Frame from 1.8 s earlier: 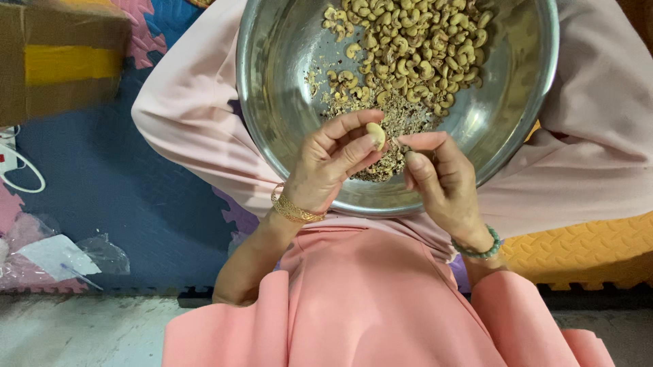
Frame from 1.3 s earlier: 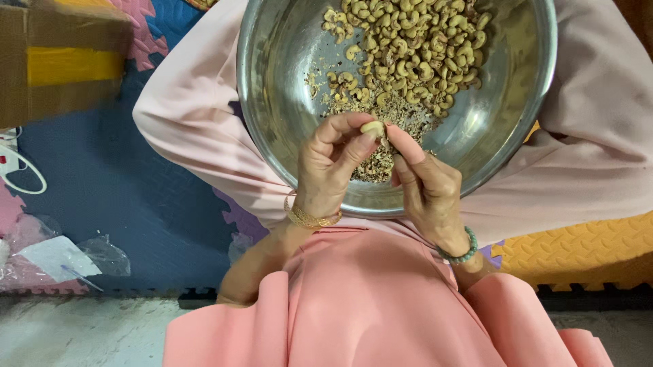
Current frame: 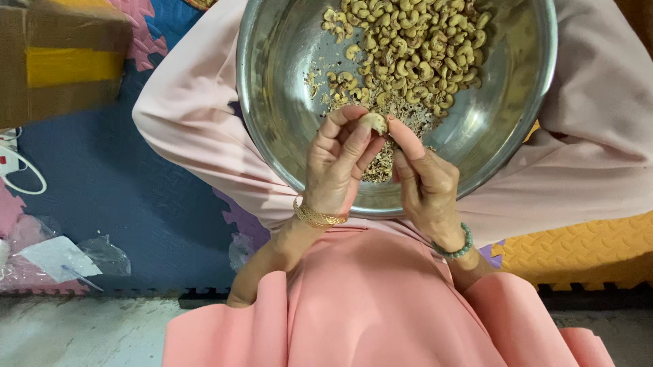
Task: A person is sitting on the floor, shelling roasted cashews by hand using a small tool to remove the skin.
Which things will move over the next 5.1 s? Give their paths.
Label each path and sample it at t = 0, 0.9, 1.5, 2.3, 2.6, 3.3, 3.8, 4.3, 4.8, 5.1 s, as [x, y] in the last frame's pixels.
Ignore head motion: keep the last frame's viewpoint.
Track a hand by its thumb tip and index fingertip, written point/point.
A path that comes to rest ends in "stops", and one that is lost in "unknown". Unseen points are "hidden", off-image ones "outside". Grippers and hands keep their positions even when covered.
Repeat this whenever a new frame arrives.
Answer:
pale cashew nut: hidden hidden hidden [382, 78] [392, 107] [396, 123] [395, 120] [398, 130] [397, 136] [394, 139]
small metal peeling knife: [393, 146] [400, 137] [417, 152] [426, 127] [414, 132] [415, 140] [408, 138] [408, 145] stops
right hand: [397, 153]/[393, 121] [407, 142]/[398, 112] [408, 157]/[403, 136] [431, 136]/[421, 105] [418, 138]/[414, 99] [418, 142]/[406, 114] [418, 148]/[410, 111] [421, 154]/[411, 119] [418, 157]/[406, 122] [414, 156]/[402, 123]

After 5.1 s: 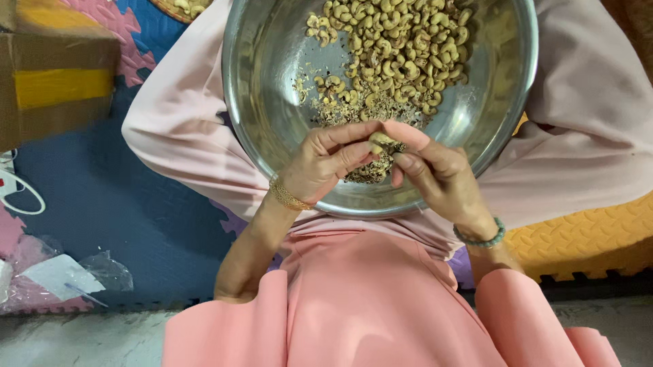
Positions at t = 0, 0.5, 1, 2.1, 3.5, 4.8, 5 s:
pale cashew nut: [380, 141] [380, 132] [380, 135] [382, 127] [379, 129] [383, 121] [387, 125]
small metal peeling knife: [394, 149] [408, 147] [396, 152] hidden [394, 144] [386, 155] [400, 158]
left hand: [368, 150]/[379, 122] [364, 144]/[375, 115] [368, 140]/[374, 116] [373, 139]/[375, 111] [366, 134]/[377, 112] [364, 129]/[371, 104] [363, 132]/[369, 102]
right hand: [400, 157]/[386, 125] [410, 152]/[403, 114] [400, 160]/[391, 120] [405, 140]/[395, 116] [401, 149]/[394, 113] [395, 163]/[379, 133] [404, 163]/[394, 125]

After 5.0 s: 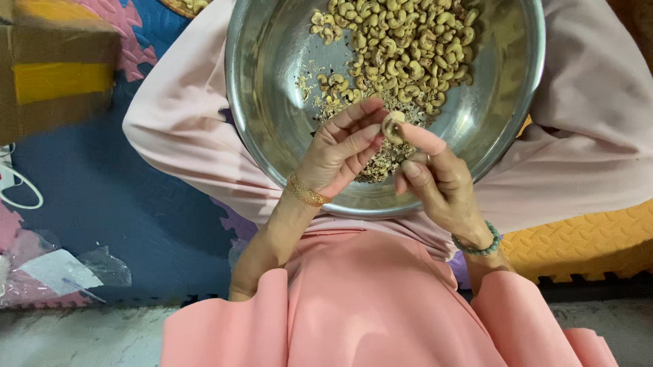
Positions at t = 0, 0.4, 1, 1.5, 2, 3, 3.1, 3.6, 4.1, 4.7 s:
small metal peeling knife: [404, 159] [397, 163] [398, 160] [398, 158] [395, 155] [418, 145] [416, 143] [392, 151] [396, 146] [415, 147]
left hand: [366, 132]/[374, 102] [371, 136]/[382, 113] [373, 137]/[384, 114] [375, 135]/[383, 113] [374, 132]/[378, 111] [374, 133]/[386, 111] [372, 132]/[385, 111] [372, 126]/[380, 104] [375, 133]/[383, 114] [371, 130]/[382, 110]
right hand: [408, 164]/[399, 126] [408, 169]/[393, 141] [404, 167]/[405, 123] [404, 166]/[405, 126] [403, 163]/[403, 124] [423, 150]/[413, 114] [425, 152]/[414, 117] [398, 158]/[390, 129] [403, 154]/[393, 128] [422, 151]/[411, 122]

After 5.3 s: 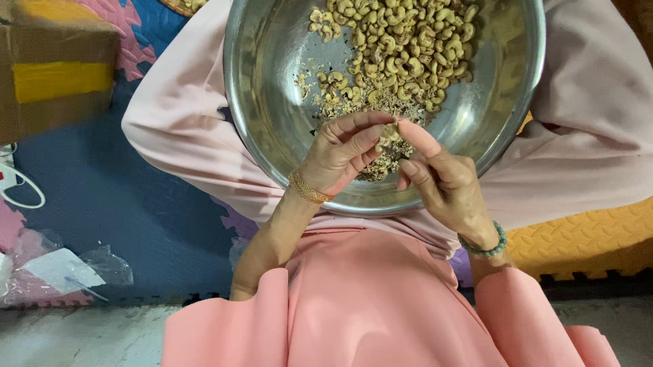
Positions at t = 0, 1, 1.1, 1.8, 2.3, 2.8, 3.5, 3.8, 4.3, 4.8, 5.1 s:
pale cashew nut: [389, 131] [389, 132] [388, 131] [382, 145] [378, 146] [380, 150] [379, 151] [379, 150] [383, 146] [405, 212] [408, 235]
small metal peeling knife: [401, 159] [414, 146] [414, 145] [397, 158] [394, 156] [394, 157] [394, 161] [395, 160] [397, 150] [427, 222] [441, 248]
left hand: [374, 132]/[385, 114] [378, 132]/[388, 115] [374, 133]/[382, 115] [372, 135]/[382, 117] [370, 138]/[379, 124] [370, 140]/[380, 128] [371, 142]/[383, 131] [371, 143]/[381, 131] [372, 135]/[383, 125] [397, 202]/[405, 194] [401, 233]/[409, 227]
right hand: [404, 163]/[401, 122] [416, 153]/[406, 123] [420, 151]/[408, 120] [405, 167]/[392, 136] [405, 164]/[389, 138] [403, 165]/[388, 131] [401, 168]/[387, 138] [401, 168]/[387, 137] [406, 156]/[392, 127] [435, 223]/[424, 197] [429, 255]/[424, 241]

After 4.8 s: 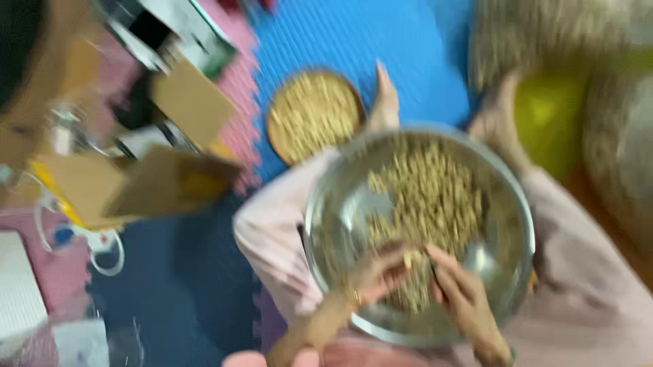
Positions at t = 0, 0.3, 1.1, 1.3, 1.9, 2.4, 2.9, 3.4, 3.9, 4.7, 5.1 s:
pale cashew nut: [412, 259] [416, 282] [393, 183] [390, 179] [388, 176] [389, 187] [389, 193] [387, 192] [386, 187] [383, 179] [385, 181]
small metal peeling knife: [433, 268] [449, 297] [417, 197] [412, 196] [407, 195] [412, 205] [412, 208] [409, 206] [407, 202] [409, 199] [402, 199]
left hand: [404, 248]/[412, 242] [409, 279]/[416, 273] [388, 192]/[391, 166] [385, 191]/[386, 166] [386, 191]/[381, 168] [387, 197]/[389, 174] [385, 203]/[391, 181] [384, 203]/[388, 182] [383, 194]/[387, 174] [377, 183]/[381, 163] [380, 191]/[389, 160]
right hand: [440, 269]/[429, 244] [437, 303]/[432, 289] [428, 208]/[411, 181] [420, 206]/[408, 176] [412, 200]/[402, 172] [415, 209]/[402, 189] [421, 213]/[404, 189] [417, 210]/[401, 186] [416, 209]/[401, 184] [416, 207]/[404, 177] [407, 206]/[397, 176]

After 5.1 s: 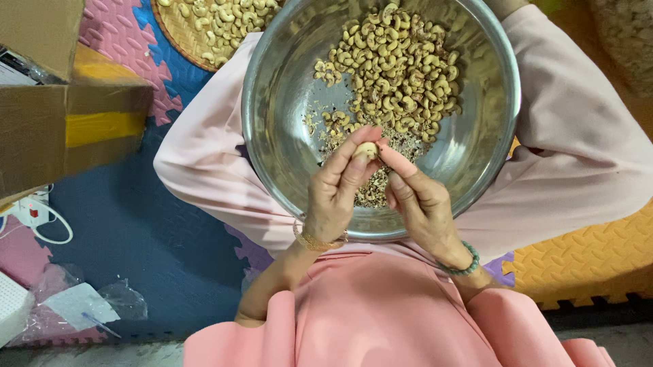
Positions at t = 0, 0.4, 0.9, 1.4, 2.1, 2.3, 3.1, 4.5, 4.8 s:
small metal peeling knife: [387, 169] [384, 169] [380, 167] [389, 160] [382, 166] [382, 169] [400, 159] [380, 164] [386, 163]
left hand: [362, 160]/[370, 127] [363, 162]/[365, 130] [364, 163]/[362, 137] [359, 158]/[365, 133] [360, 157]/[366, 132] [359, 158]/[364, 134] [354, 150]/[363, 131] [358, 155]/[367, 134] [360, 153]/[367, 134]
right hand: [392, 175]/[380, 145] [388, 176]/[382, 145] [383, 174]/[379, 147] [398, 167]/[385, 139] [388, 173]/[378, 146] [388, 174]/[376, 148] [407, 165]/[394, 136] [388, 173]/[374, 142] [389, 169]/[377, 139]

